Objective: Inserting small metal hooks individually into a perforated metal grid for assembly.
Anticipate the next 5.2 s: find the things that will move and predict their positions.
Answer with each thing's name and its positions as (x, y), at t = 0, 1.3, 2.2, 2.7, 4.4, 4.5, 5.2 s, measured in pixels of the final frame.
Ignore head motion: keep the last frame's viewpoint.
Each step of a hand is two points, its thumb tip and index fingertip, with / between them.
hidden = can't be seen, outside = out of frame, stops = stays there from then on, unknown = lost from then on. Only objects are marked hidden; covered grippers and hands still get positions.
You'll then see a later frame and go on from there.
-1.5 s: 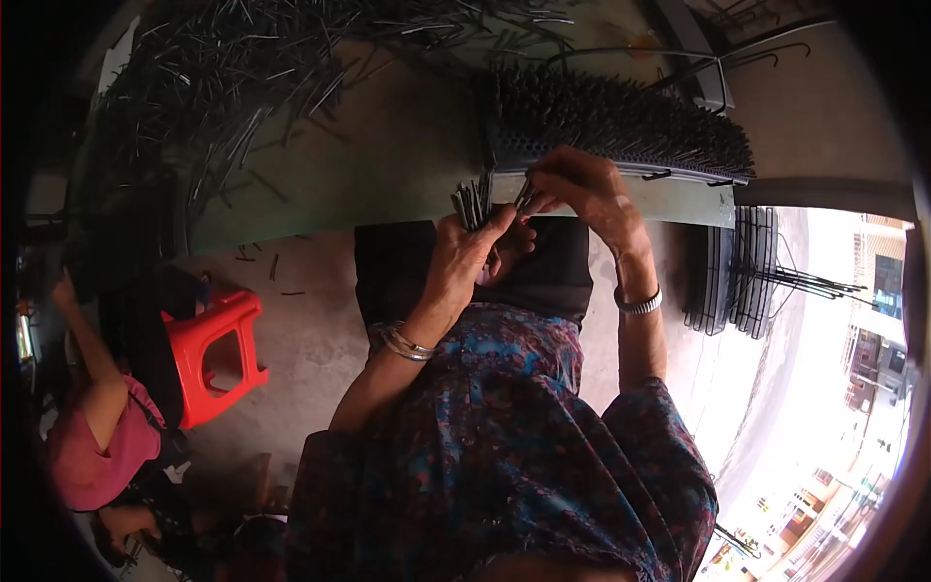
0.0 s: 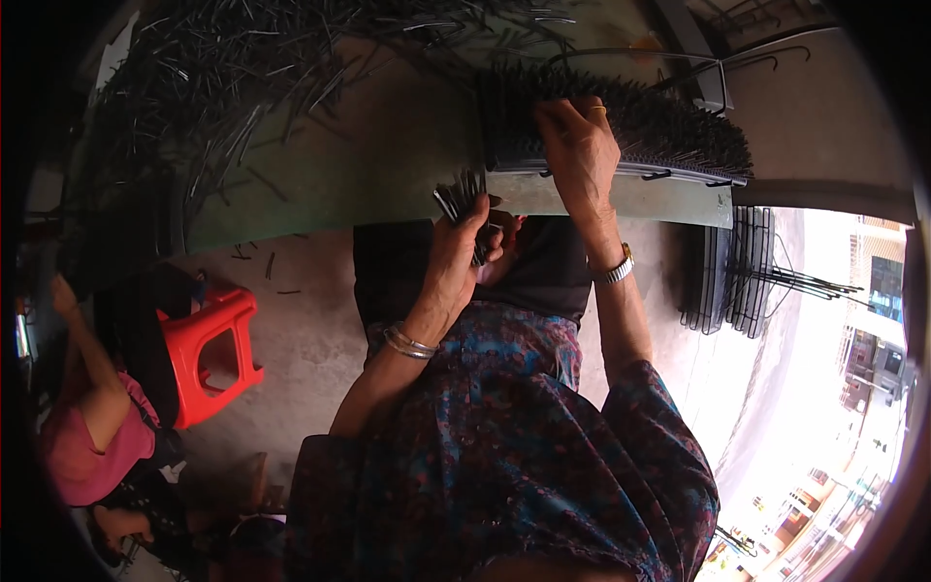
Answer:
left hand: (485, 194)/(491, 206) (492, 190)/(506, 188) (498, 198)/(509, 203) (502, 197)/(513, 204) (490, 197)/(503, 209) (490, 197)/(503, 209) (499, 198)/(513, 199)
right hand: (544, 116)/(546, 106) (582, 123)/(587, 119) (553, 128)/(554, 114) (554, 143)/(555, 127) (559, 110)/(560, 107) (557, 111)/(558, 107) (529, 110)/(529, 100)

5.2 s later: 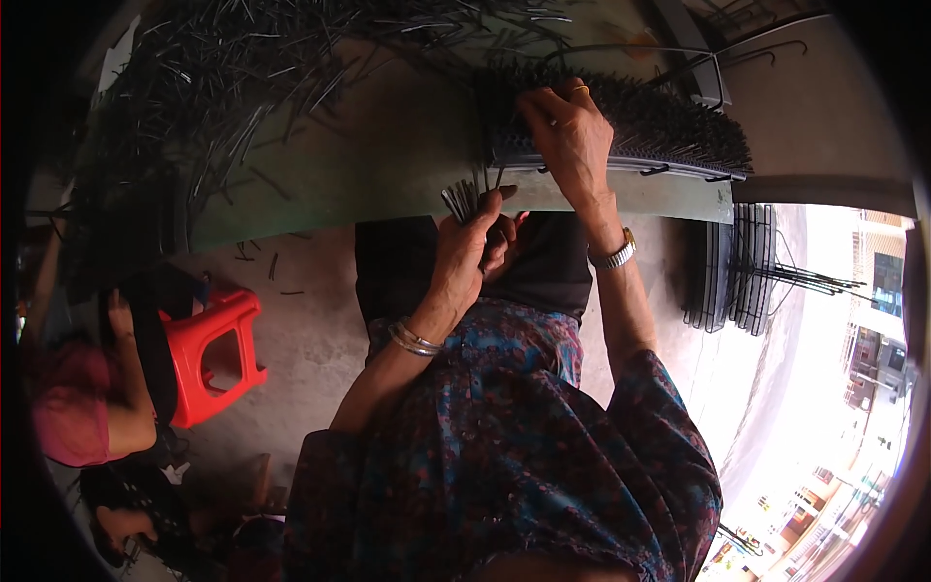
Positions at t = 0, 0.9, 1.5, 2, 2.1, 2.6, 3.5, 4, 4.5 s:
left hand: (497, 192)/(512, 194) (490, 189)/(507, 195) (496, 190)/(511, 204) (503, 190)/(524, 206) (509, 187)/(529, 202) (506, 191)/(518, 215) (499, 191)/(513, 199) (504, 193)/(509, 207) (512, 195)/(514, 200)
right hand: (525, 106)/(525, 96) (546, 97)/(550, 92) (523, 104)/(524, 93) (525, 143)/(522, 134) (520, 159)/(515, 154) (538, 109)/(540, 102) (557, 108)/(561, 104) (529, 122)/(528, 110) (512, 172)/(512, 163)

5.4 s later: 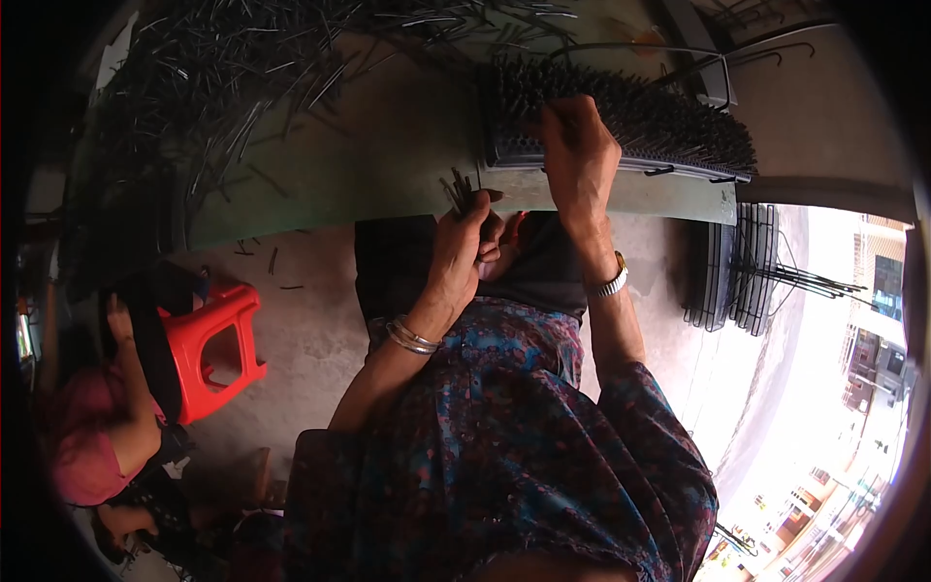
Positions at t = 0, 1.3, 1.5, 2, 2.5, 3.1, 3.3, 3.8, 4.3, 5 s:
bundle of thin dark metal hooks: (463, 195) (480, 198) (483, 198) (474, 192) (483, 192) (473, 198) (470, 197) (473, 196) (476, 198) (484, 193)
left hand: (483, 191)/(501, 200) (507, 197)/(520, 212) (508, 194)/(517, 232) (497, 190)/(509, 208) (502, 188)/(516, 203) (504, 194)/(511, 193) (497, 190)/(511, 194) (503, 192)/(517, 202) (511, 191)/(524, 197) (507, 196)/(513, 217)
right hand: (548, 113)/(554, 108) (531, 130)/(532, 118) (535, 131)/(537, 114) (574, 121)/(578, 117) (543, 126)/(545, 110) (567, 121)/(571, 116) (563, 111)/(565, 106) (537, 126)/(538, 112) (535, 131)/(538, 118) (561, 124)/(562, 119)

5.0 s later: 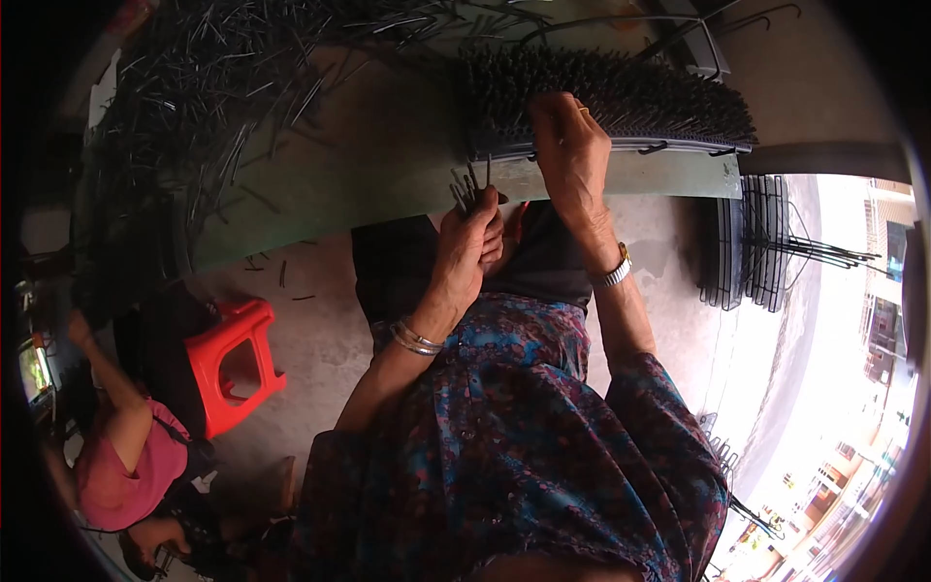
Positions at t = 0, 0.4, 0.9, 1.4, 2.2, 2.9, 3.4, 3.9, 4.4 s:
left hand: (492, 190)/(501, 210) (501, 189)/(509, 214) (487, 194)/(498, 211) (489, 189)/(502, 205) (478, 188)/(495, 204) (483, 190)/(502, 200) (491, 188)/(504, 209) (489, 186)/(513, 207) (496, 189)/(519, 216)
right hand: (538, 110)/(539, 104) (518, 158)/(518, 144) (532, 113)/(532, 106) (514, 138)/(515, 124) (517, 108)/(519, 99) (496, 121)/(494, 108) (512, 166)/(513, 158) (541, 110)/(542, 100) (527, 123)/(525, 113)

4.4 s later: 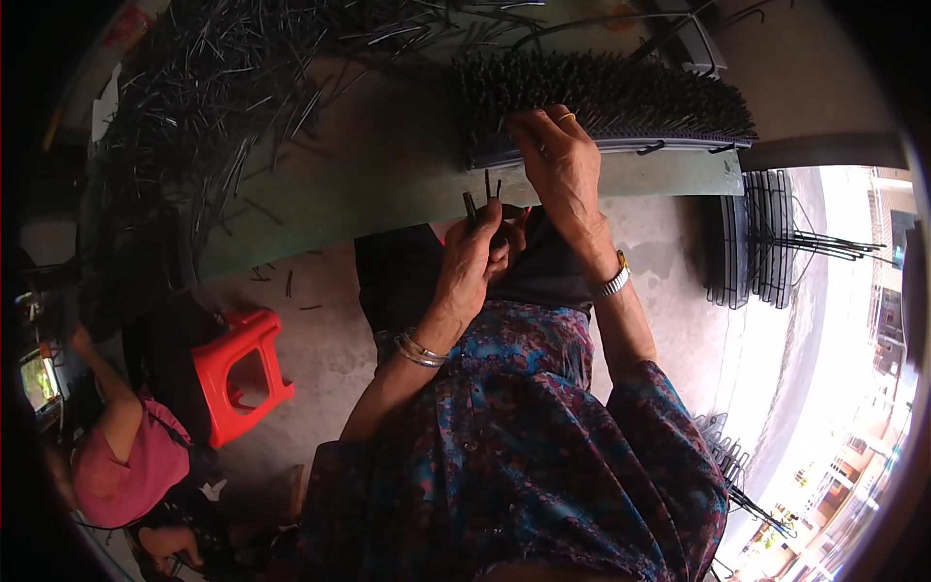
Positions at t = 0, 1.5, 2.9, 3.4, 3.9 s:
bundle of thin dark metal hooks: (480, 201) (484, 207) (501, 195) (508, 198) (510, 200)
left hand: (493, 196)/(518, 222) (509, 202)/(525, 215) (504, 197)/(527, 207) (513, 202)/(535, 214) (520, 205)/(538, 211)
right hand: (522, 129)/(519, 119) (525, 157)/(528, 148) (575, 116)/(576, 110) (535, 120)/(539, 109) (538, 192)/(540, 186)

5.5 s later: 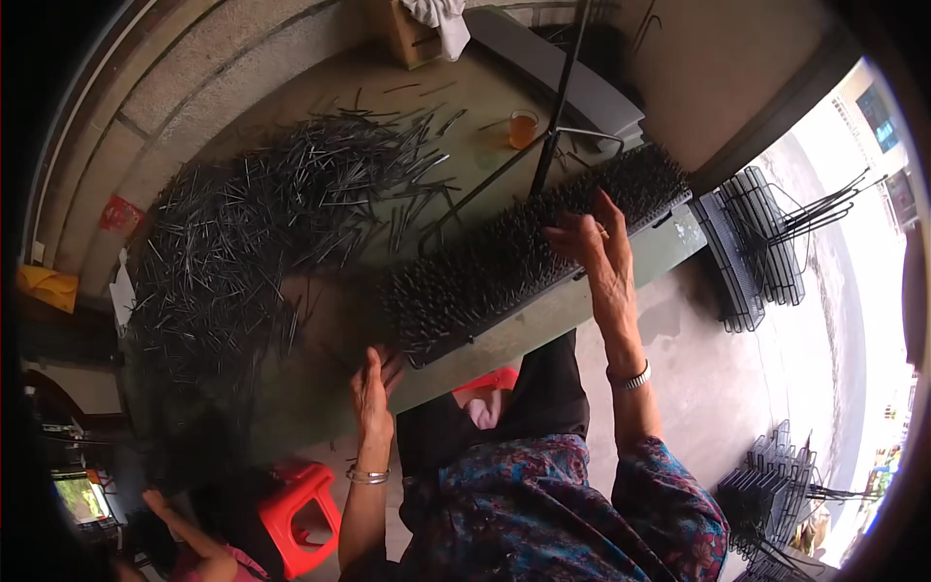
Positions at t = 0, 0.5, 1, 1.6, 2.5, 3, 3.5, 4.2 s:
perforated metal grid rack with long hooked handle: (538, 255) (536, 265) (586, 279) (729, 334) (739, 333) (751, 253) (733, 177) (679, 104)
left hand: (369, 350)/(379, 346) (377, 337)/(397, 349) (392, 347)/(426, 376) (552, 308)/(514, 292) (548, 288)/(507, 294) (652, 213)/(643, 239) (679, 85)/(664, 93) (656, 42)/(644, 43)
right hand: (591, 219)/(591, 196) (605, 140)/(564, 141) (683, 230)/(664, 221) (784, 329)/(771, 339) (765, 331)/(766, 337) (770, 246)/(774, 251) (756, 160)/(755, 164) (690, 96)/(690, 99)

